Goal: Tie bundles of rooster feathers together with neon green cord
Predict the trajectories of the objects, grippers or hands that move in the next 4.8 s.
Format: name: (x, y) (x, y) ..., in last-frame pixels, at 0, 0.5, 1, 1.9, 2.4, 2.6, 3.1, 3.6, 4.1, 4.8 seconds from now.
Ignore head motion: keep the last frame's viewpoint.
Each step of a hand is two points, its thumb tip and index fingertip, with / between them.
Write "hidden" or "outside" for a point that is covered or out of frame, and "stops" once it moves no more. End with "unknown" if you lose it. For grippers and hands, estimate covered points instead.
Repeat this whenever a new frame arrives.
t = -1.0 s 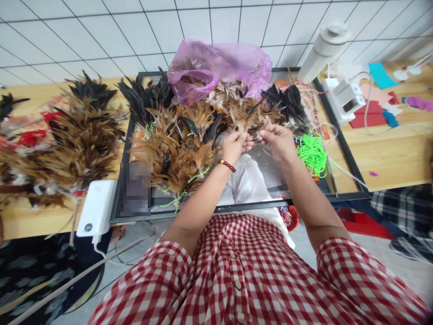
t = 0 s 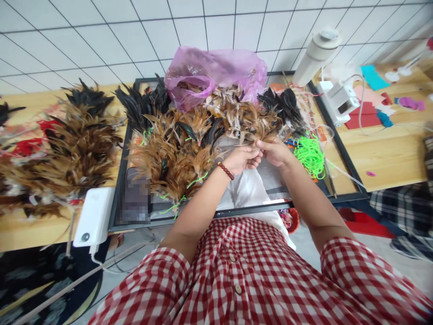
small bunch of brown rooster feathers: (252, 134) (245, 122) (245, 122) (243, 124) (240, 122) (239, 124) (238, 122) (236, 122) (239, 123) (241, 123)
left hand: (262, 151)/(261, 155) (251, 139)/(253, 142) (249, 137)/(250, 141) (250, 138)/(251, 141) (243, 137)/(246, 138) (245, 137)/(248, 139) (245, 137)/(245, 139) (243, 133)/(244, 137) (248, 134)/(246, 139) (252, 135)/(250, 140)
right hand: (256, 143)/(256, 148) (260, 138)/(264, 129) (260, 148)/(262, 143) (258, 144)/(258, 139) (250, 132)/(255, 134) (244, 133)/(248, 134) (249, 132)/(251, 132) (264, 129)/(263, 128) (242, 144)/(248, 148) (244, 147)/(254, 139)

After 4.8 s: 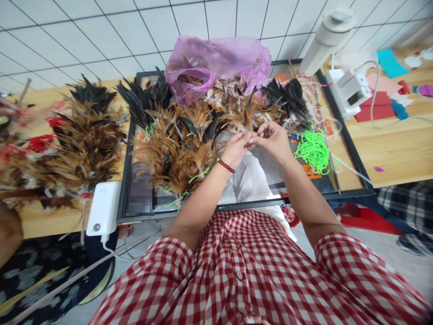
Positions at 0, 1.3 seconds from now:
left hand: (254, 129)/(252, 135) (244, 128)/(245, 130)
right hand: (245, 142)/(256, 134) (246, 133)/(250, 134)

